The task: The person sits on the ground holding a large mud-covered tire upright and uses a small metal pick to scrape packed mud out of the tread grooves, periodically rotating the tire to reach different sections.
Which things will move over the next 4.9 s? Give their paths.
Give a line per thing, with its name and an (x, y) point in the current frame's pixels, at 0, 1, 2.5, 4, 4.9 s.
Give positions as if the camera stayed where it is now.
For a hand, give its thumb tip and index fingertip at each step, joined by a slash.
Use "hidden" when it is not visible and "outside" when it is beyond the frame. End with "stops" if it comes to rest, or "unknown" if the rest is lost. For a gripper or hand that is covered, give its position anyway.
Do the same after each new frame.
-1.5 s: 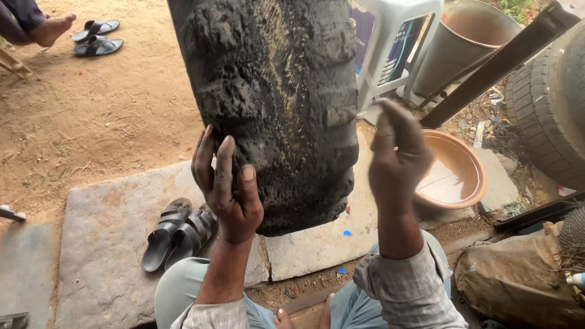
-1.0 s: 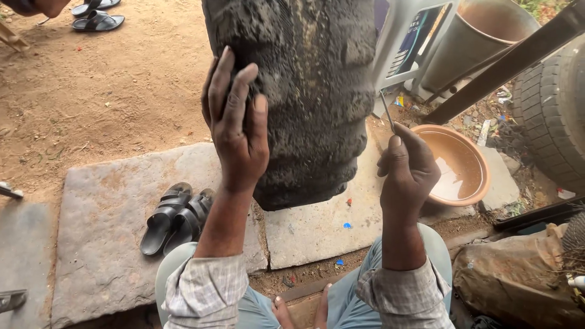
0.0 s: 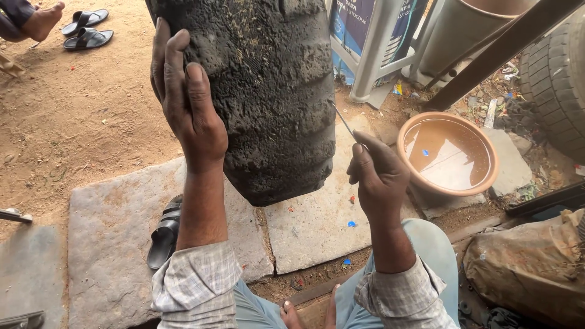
small metal pick: (346, 125) (341, 132) (338, 145) (338, 141) (334, 128)
left hand: (192, 71)/(185, 37) (209, 87)/(203, 53) (226, 104)/(209, 73) (221, 100)/(207, 68) (228, 87)/(213, 58)
right hand: (358, 149)/(357, 135) (355, 154)/(354, 139) (343, 165)/(344, 153) (343, 165)/(343, 149) (337, 142)/(339, 135)

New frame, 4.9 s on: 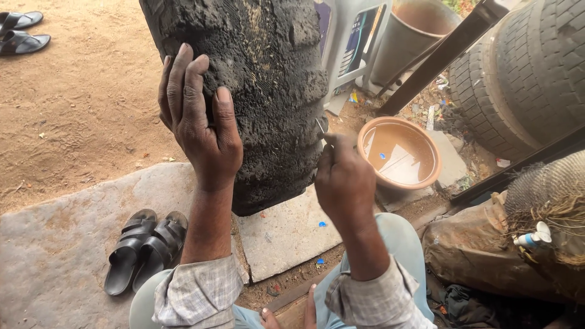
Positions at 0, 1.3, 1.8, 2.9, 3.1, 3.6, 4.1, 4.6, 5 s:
large muddy black tire: (251, 101) (254, 101) (258, 99) (258, 101) (258, 100) (255, 102) (258, 108) (259, 109) (261, 113)
small metal pick: (323, 132) (327, 149) (327, 147) (325, 144) (326, 146) (332, 143) (331, 143) (334, 138) (329, 143)
left hand: (221, 90)/(205, 59) (233, 109)/(215, 80) (234, 109)/(217, 78) (233, 103)/(217, 73) (229, 102)/(215, 72) (228, 103)/(212, 71) (234, 104)/(216, 72) (235, 103)/(216, 70) (239, 113)/(217, 83)
right hand: (326, 145)/(327, 138) (329, 168)/(331, 154) (324, 168)/(327, 155) (319, 166)/(326, 152) (323, 169)/(325, 154) (338, 160)/(338, 149) (332, 157)/(333, 147) (343, 147)/(340, 138) (329, 168)/(332, 143)

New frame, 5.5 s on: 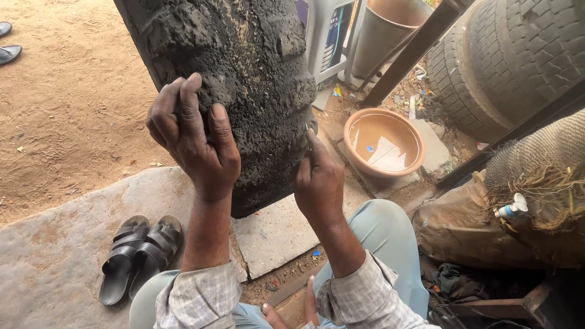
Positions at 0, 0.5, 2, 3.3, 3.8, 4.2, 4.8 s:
large muddy black tire: (238, 99) (237, 101) (238, 105) (235, 105) (232, 107) (233, 108) (227, 105)
small metal pick: (308, 131) (310, 134) (314, 139) (316, 141) (315, 141) (314, 142) (312, 137)
left hand: (219, 106)/(195, 77) (220, 108)/(197, 79) (222, 105)/(202, 82) (209, 111)/(190, 85) (208, 112)/(191, 88) (212, 113)/(194, 88) (213, 119)/(193, 93)
right hand: (310, 157)/(311, 130) (312, 161)/(312, 134) (313, 153)/(314, 133) (321, 157)/(318, 140) (321, 158)/(318, 141) (324, 159)/(319, 138) (323, 152)/(316, 137)

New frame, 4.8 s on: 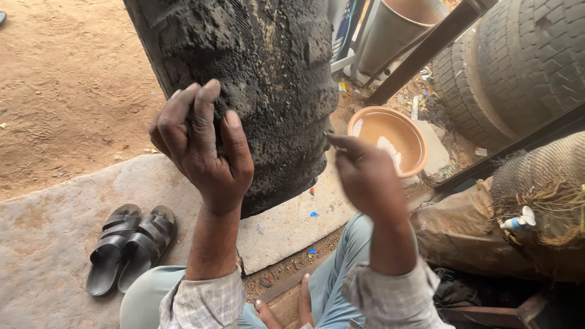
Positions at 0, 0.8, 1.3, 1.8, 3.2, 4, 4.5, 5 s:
large muddy black tire: (249, 99) (259, 83) (260, 83) (259, 84) (258, 80) (256, 79) (269, 80) (269, 84)
small metal pick: (328, 136) (325, 127) (335, 106) (363, 105) (315, 121) (316, 124) (329, 134) (319, 136)
left hand: (232, 112)/(213, 84) (232, 84)/(219, 55) (233, 89)/(217, 60) (230, 89)/(216, 60) (220, 73)/(209, 44) (222, 79)/(208, 48) (241, 96)/(229, 68) (243, 90)/(230, 61)
right hand: (339, 153)/(332, 136) (322, 145)/(329, 123) (329, 120)/(331, 115) (354, 117)/(350, 121) (322, 143)/(322, 128) (328, 143)/(322, 129) (332, 159)/(334, 143) (318, 152)/(321, 141)

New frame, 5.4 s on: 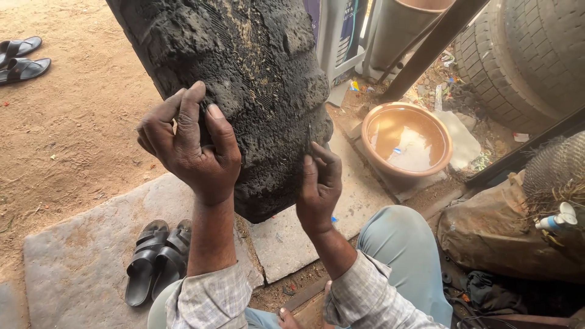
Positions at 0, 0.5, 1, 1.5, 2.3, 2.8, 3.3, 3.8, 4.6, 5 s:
large muddy black tire: (241, 102) (229, 106) (227, 109) (246, 106) (237, 108) (237, 114) (248, 116) (240, 119) (211, 124) (268, 139)
small metal pick: (309, 146) (323, 141) (333, 138) hidden hidden hidden hidden hidden hidden hidden
left hand: (212, 106)/(200, 85) (195, 112)/(183, 90) (188, 121)/(182, 97) (198, 140)/(192, 113) (185, 175)/(180, 149) (174, 180)/(157, 155) (195, 194)/(212, 183) (206, 207)/(216, 195) (194, 227)/(209, 218) (198, 219)/(197, 200)
right hand: (309, 160)/(312, 147) (295, 180)/(293, 167) (332, 145)/(331, 141) (323, 165)/(316, 166) (314, 174)/(312, 172) (313, 173)/(311, 170) (310, 156)/(305, 151) (297, 163)/(288, 164) (300, 160)/(292, 157) (325, 157)/(320, 148)

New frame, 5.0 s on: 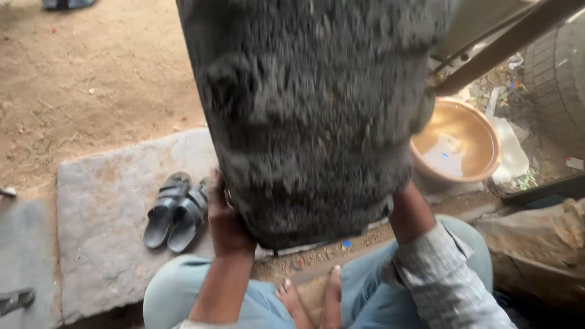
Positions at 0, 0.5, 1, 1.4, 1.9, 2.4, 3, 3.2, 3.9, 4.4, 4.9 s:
large muddy black tire: (313, 119) (288, 114) (295, 108) (299, 103) (298, 108) (289, 112) (283, 115) (274, 112) (276, 115) (291, 112) (287, 109)
small metal pick: hidden hidden (387, 104) (409, 109) (378, 145) (360, 136) (355, 132) (357, 125) (354, 115) (362, 111) (363, 107)
left hand: (233, 185)/(232, 166) (269, 205)/(193, 154) (265, 174)/(198, 128) (263, 160)/(204, 115) (278, 134)/(226, 86) (276, 141)/(216, 96) (279, 135)/(224, 92) (276, 140)/(224, 97) (264, 134)/(212, 93) (272, 130)/(223, 87) (269, 118)/(218, 75)
right hand: (364, 148)/(359, 139) (374, 98)/(363, 90) (397, 103)/(393, 92) (405, 129)/(407, 113) (399, 172)/(403, 151) (382, 160)/(375, 143) (379, 149)/(371, 141) (383, 128)/(392, 145) (383, 128)/(376, 115) (385, 113)/(374, 101) (391, 119)/(379, 100)

